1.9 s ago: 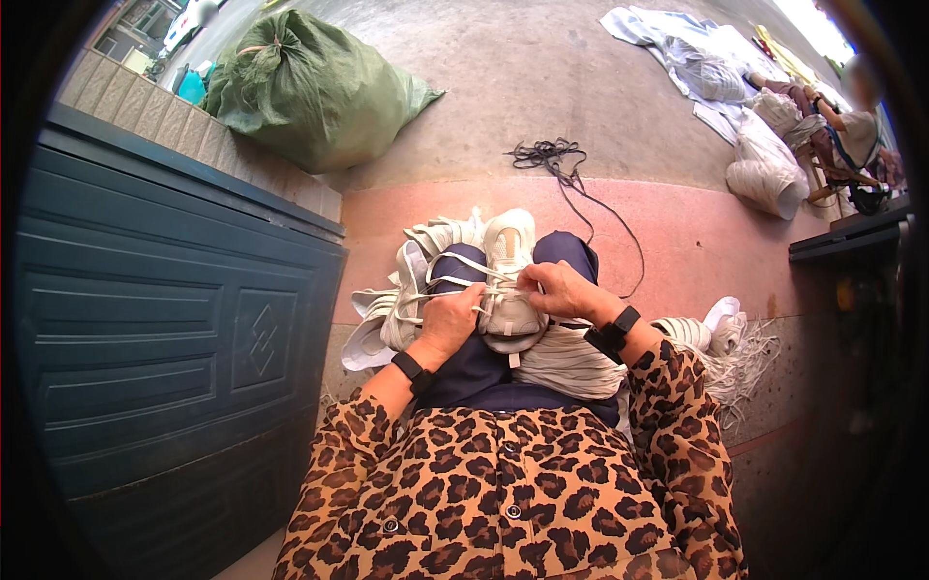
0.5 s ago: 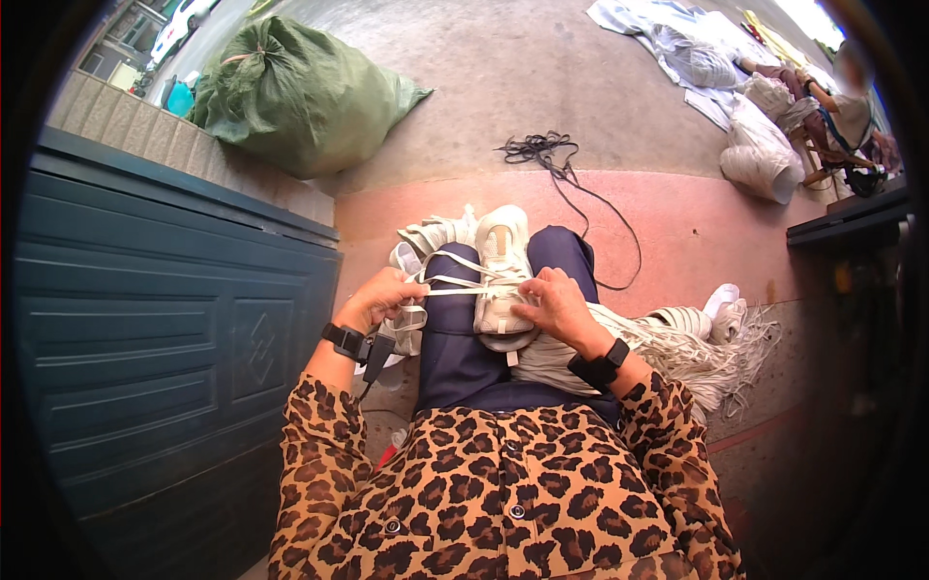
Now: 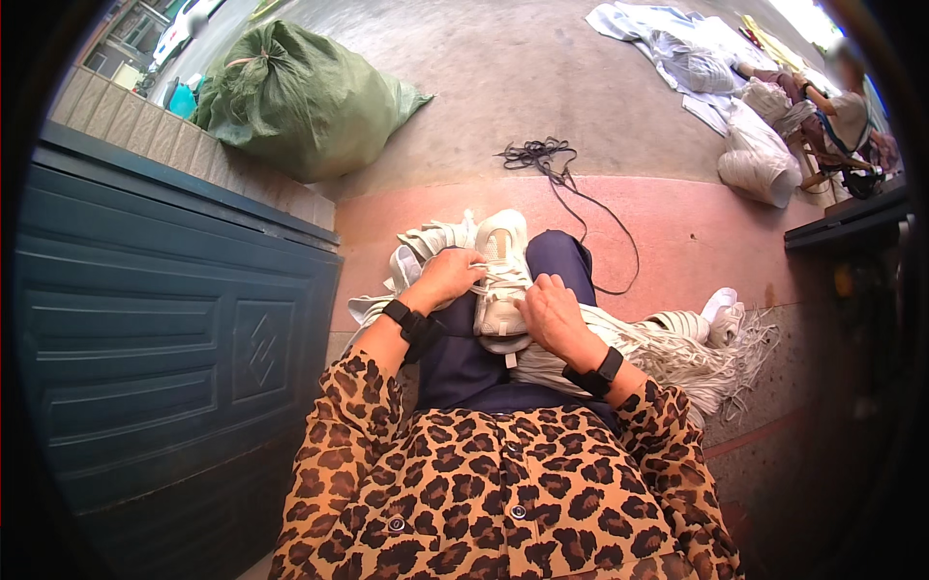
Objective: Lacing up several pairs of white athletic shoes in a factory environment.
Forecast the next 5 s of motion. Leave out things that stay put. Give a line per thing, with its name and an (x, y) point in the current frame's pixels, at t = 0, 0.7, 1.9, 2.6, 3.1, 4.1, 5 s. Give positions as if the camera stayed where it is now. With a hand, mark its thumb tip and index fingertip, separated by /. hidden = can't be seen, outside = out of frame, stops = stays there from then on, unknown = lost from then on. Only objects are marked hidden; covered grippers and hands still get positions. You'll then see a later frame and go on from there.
flat white shoelace: (501, 281) (529, 297) (493, 290) (503, 290) stops
left hand: (481, 270)/(479, 265) (478, 270)/(475, 284) (417, 257)/(418, 256) (470, 309)/(471, 308) (475, 279)/(474, 278) (495, 278)/(490, 281) (485, 295)/(476, 291)
right hand: (523, 306)/(533, 304) (764, 320)/(762, 321) (697, 277)/(690, 276) (545, 299)/(544, 295) (549, 268)/(549, 266) (538, 274)/(538, 263) (528, 288)/(522, 276)

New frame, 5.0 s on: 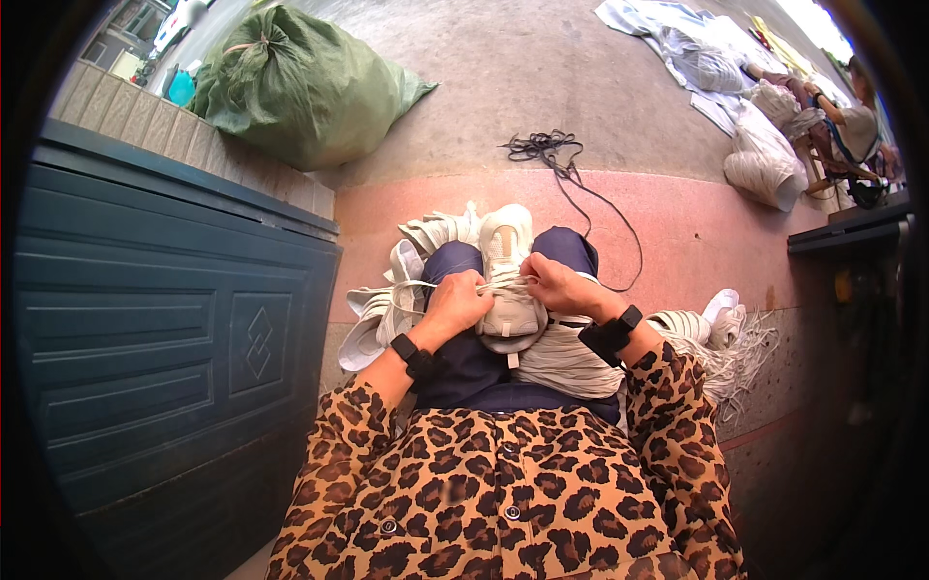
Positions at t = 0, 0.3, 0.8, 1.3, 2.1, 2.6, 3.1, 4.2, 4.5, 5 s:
white athletic shoe upper: (509, 280) (509, 279) (509, 278) (510, 278) (509, 278) (509, 276) (510, 254) (508, 278) (510, 272) (508, 271)
flat white shoelace: (505, 283) (508, 283) (501, 289) (483, 286) (508, 286) (510, 285) (557, 272) (508, 283) (519, 280) (504, 276)
left hand: (488, 292)/(480, 287) (487, 294)/(477, 292) (456, 281)/(462, 286) (246, 162)/(252, 160) (481, 298)/(482, 297) (489, 306)/(483, 301) (550, 277)/(549, 258) (473, 280)/(475, 272) (487, 284)/(475, 278) (468, 271)/(466, 273)
right hand: (533, 286)/(527, 274) (540, 270)/(537, 261) (549, 293)/(548, 294) (545, 293)/(543, 291) (542, 288)/(548, 288) (539, 300)/(543, 292) (541, 299)/(540, 290) (564, 256)/(565, 252) (497, 309)/(504, 301) (502, 305)/(504, 299)

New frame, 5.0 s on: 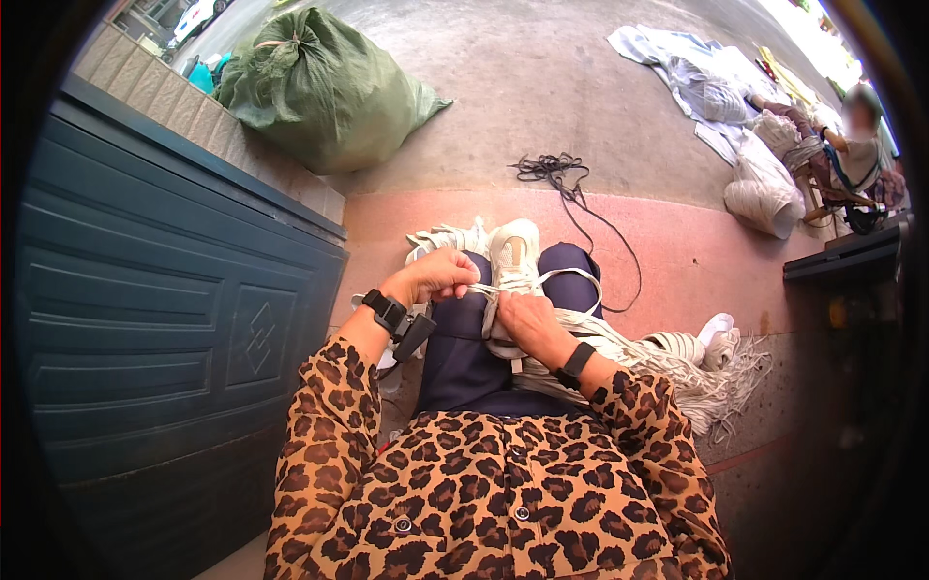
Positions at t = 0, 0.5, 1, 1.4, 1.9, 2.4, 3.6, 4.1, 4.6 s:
white athletic shoe upper: (515, 281) (514, 289) (517, 304) (517, 288) (517, 288) (515, 288) (521, 286) (518, 287) (519, 294)
flat white shoelace: (512, 286) (510, 288) (573, 273) (513, 294) (513, 294) (515, 291) (530, 291) (524, 286) (569, 297)
left hand: (478, 279)/(476, 280) (478, 272)/(479, 270) (532, 286)/(540, 286) (321, 194)/(324, 202) (485, 308)/(482, 313) (484, 308)/(478, 310) (512, 300)/(510, 296) (506, 298)/(503, 290) (540, 290)/(540, 288)
right hand: (508, 314)/(510, 309) (548, 270)/(556, 288) (744, 136)/(726, 163) (652, 239)/(644, 240) (549, 309)/(552, 309) (545, 307)/(547, 303) (548, 318)/(539, 307) (545, 313)/(540, 306) (721, 238)/(723, 213)

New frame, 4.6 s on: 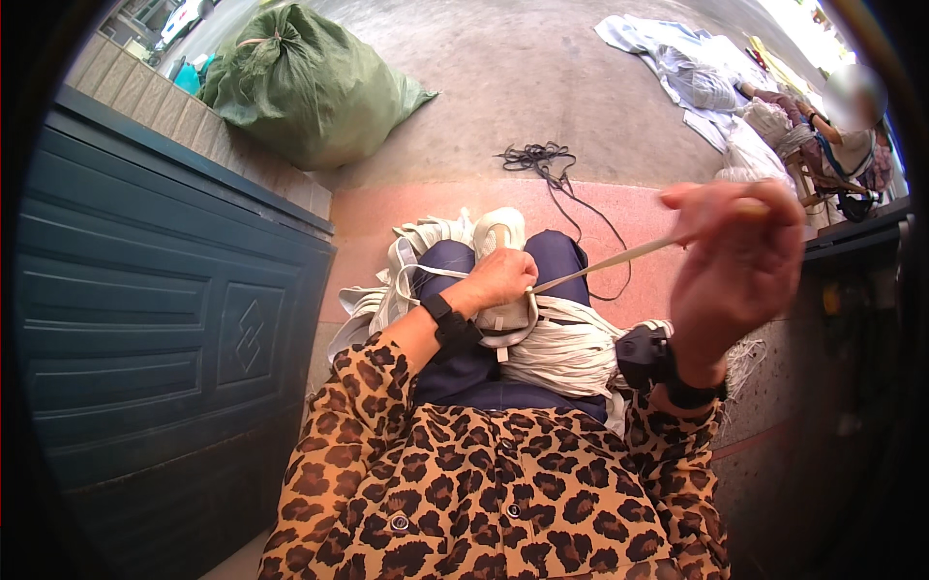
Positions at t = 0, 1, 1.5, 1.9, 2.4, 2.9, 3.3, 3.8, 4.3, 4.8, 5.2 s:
flat white shoelace: (552, 283) (487, 282) (527, 275) (508, 280) (502, 292) (498, 289) (499, 288) (501, 287) (498, 287) (497, 279) (501, 285)
left hand: (526, 278)/(526, 276) (460, 279)/(467, 267) (503, 281)/(508, 269) (422, 198)/(437, 207) (458, 285)/(460, 290) (463, 306)/(462, 302) (468, 304)/(464, 304) (479, 308)/(473, 309) (479, 314)/(477, 307) (482, 259)/(482, 258) (378, 345)/(374, 328)
right hand: (704, 214)/(706, 188) (487, 313)/(490, 304) (695, 195)/(688, 227) (676, 160)/(662, 168) (543, 305)/(544, 307) (531, 302)/(534, 297) (532, 298)/(538, 296) (529, 301)/(537, 302) (529, 311)/(527, 306) (509, 254)/(513, 243) (587, 285)/(591, 280)

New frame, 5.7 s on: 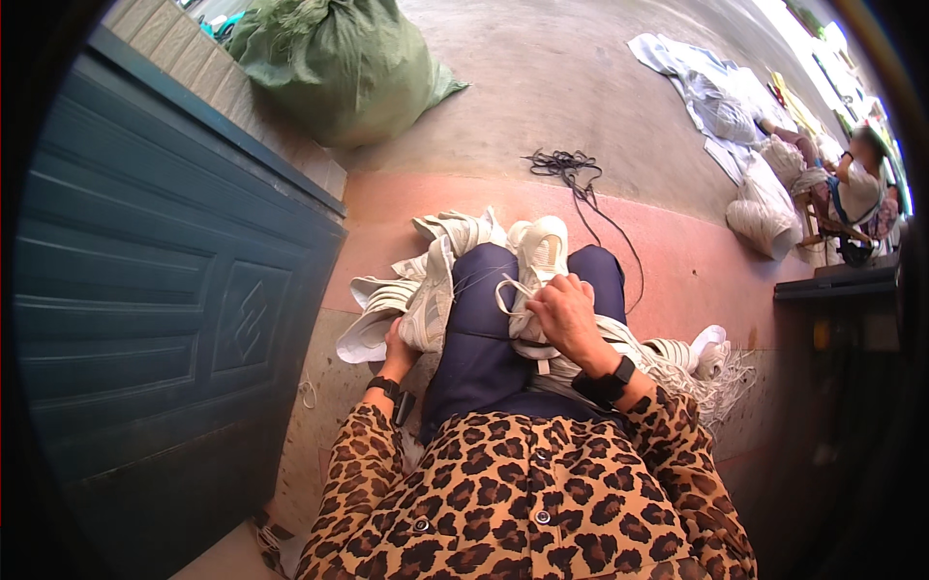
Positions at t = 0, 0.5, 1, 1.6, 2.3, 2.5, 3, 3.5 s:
white athletic shoe upper: (539, 281) (542, 284) (570, 313) (570, 313) (570, 313) (570, 313) hidden hidden
white athletic shoe upper: (428, 296) (433, 278) (538, 332) (585, 321) (592, 317) (592, 315) (604, 319) (597, 290)
flat white shoelace: (520, 289) (531, 293) (575, 301) hidden hidden hidden hidden hidden
flat white shoelace: hidden hidden (608, 327) (626, 307) (825, 416) (806, 391) (621, 324) (614, 321)
left hand: (426, 339)/(418, 318) (432, 326)/(419, 310) (479, 363)/(478, 338) (517, 362)/(532, 350) (518, 361)/(538, 346) (518, 358)/(538, 344) (520, 334)/(505, 318) (535, 324)/(517, 313)
right hand: (530, 308)/(539, 308) (552, 297)/(556, 301) (619, 324)/(621, 317) (656, 304)/(657, 309) unknown

